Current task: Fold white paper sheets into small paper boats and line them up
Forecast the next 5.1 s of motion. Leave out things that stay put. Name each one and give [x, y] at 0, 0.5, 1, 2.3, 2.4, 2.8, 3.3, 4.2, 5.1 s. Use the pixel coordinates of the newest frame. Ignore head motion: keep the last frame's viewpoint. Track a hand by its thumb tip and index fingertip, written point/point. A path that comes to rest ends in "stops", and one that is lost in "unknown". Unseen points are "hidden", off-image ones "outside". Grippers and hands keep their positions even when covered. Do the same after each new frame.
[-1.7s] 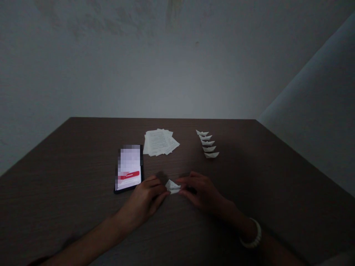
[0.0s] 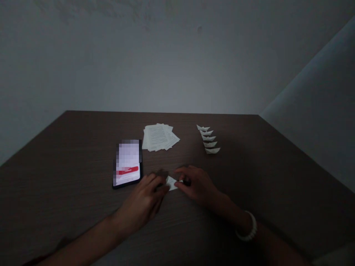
left hand: [162, 194]/[172, 190] [160, 199]/[172, 195] [156, 201]/[171, 193] [161, 200]/[171, 195] [160, 200]/[171, 194] [157, 196]/[167, 188] [163, 202]/[172, 196] [155, 198]/[161, 195] [151, 206]/[171, 192]
right hand: [177, 186]/[174, 173] [176, 185]/[174, 174] [179, 202]/[177, 203] [195, 195]/[192, 197] [194, 194]/[190, 196] [190, 205]/[178, 202] [188, 204]/[173, 190] [187, 203]/[173, 192] [187, 203]/[176, 198]

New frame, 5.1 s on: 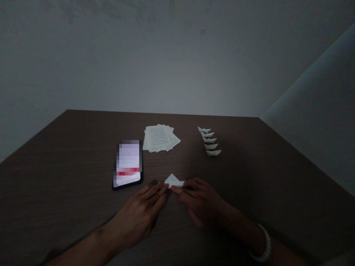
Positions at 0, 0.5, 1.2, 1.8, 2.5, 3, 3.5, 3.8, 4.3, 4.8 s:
left hand: [151, 209]/[171, 195] [159, 205]/[171, 194] [160, 200]/[170, 193] [158, 195]/[166, 191] [161, 193]/[164, 194] [160, 193]/[165, 195] [162, 191]/[166, 194] [161, 190]/[165, 193] [161, 188]/[163, 189] [158, 208]/[165, 204]
right hand: [187, 206]/[176, 200] [190, 190]/[186, 187] [174, 185]/[175, 177] [176, 186]/[176, 184] [176, 194]/[168, 194] [180, 199]/[171, 196] [180, 204]/[168, 197] [179, 204]/[168, 199] [177, 207]/[165, 198] [178, 205]/[165, 197]

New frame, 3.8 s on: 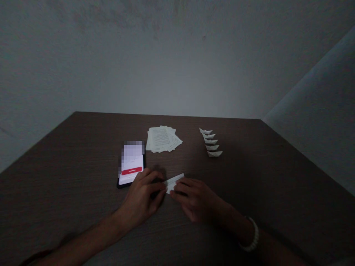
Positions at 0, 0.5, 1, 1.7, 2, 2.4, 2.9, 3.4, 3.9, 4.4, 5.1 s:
left hand: [164, 189]/[168, 192] [163, 186]/[166, 188] [161, 206]/[167, 202] [159, 202]/[164, 199] [159, 203]/[164, 200] [159, 203]/[164, 198] [161, 206]/[170, 199] [161, 205]/[172, 193] [160, 202]/[169, 189] [160, 203]/[170, 189] [165, 204]/[173, 194]
right hand: [181, 203]/[171, 198] [179, 206]/[167, 196] [180, 204]/[168, 196] [181, 202]/[170, 197] [180, 204]/[167, 194] [179, 206]/[166, 191] [183, 204]/[167, 192] [183, 205]/[173, 199] [183, 205]/[171, 197] [183, 206]/[171, 198] [185, 180]/[180, 172]

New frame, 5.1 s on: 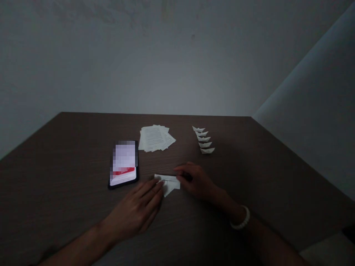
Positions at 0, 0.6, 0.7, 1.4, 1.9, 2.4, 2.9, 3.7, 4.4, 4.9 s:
left hand: [158, 202]/[166, 193] [161, 197]/[167, 191] [161, 197]/[167, 192] [166, 204]/[172, 196] [166, 207]/[175, 193] [166, 207]/[177, 192] [165, 208]/[177, 191] [164, 209]/[174, 193] stops
right hand: [179, 178]/[173, 170] [182, 185]/[175, 182] [181, 190]/[176, 186] [178, 185]/[176, 187] [176, 184]/[175, 185] [177, 183]/[176, 183] [186, 194]/[176, 188] [186, 196]/[173, 189] [186, 196]/[172, 185] [186, 194]/[176, 185]

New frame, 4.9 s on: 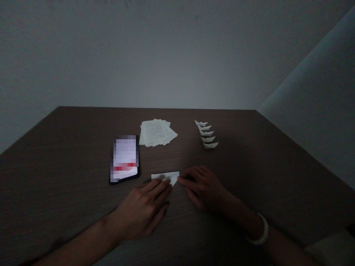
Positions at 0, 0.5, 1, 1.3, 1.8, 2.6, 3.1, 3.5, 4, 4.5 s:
partly folded white paper: [166, 177] [167, 181] [166, 180] [165, 182] [165, 184] [164, 185] [166, 183] [165, 183] [166, 176] [164, 175]
left hand: [166, 204]/[174, 188] [158, 186]/[168, 182] [159, 184]/[164, 173] [156, 183]/[164, 175] [153, 181]/[156, 187] [155, 188]/[159, 187] [159, 183]/[158, 182] [158, 183]/[158, 183] [152, 184]/[159, 183] [154, 183]/[161, 178]
right hand: [188, 189]/[177, 181] [178, 180]/[181, 180] [173, 179]/[173, 173] [170, 179]/[171, 175] [171, 179]/[171, 178] [175, 187]/[162, 179] [174, 181]/[175, 179] [171, 181]/[174, 177] [179, 180]/[174, 180] [178, 185]/[167, 180]

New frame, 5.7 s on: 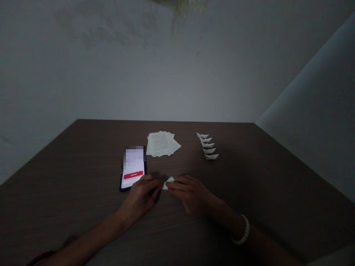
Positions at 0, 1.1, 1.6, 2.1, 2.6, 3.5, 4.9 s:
left hand: [159, 185]/[164, 188] [158, 198]/[163, 194] [158, 199]/[162, 196] [159, 202]/[160, 201] [159, 203]/[160, 202] [158, 200]/[161, 200] [162, 197]/[169, 186]
right hand: [179, 200]/[167, 192] [176, 201]/[162, 189] [176, 200]/[160, 187] [174, 199]/[163, 187] [174, 198]/[163, 186] [175, 199]/[162, 190] [177, 187]/[176, 180]

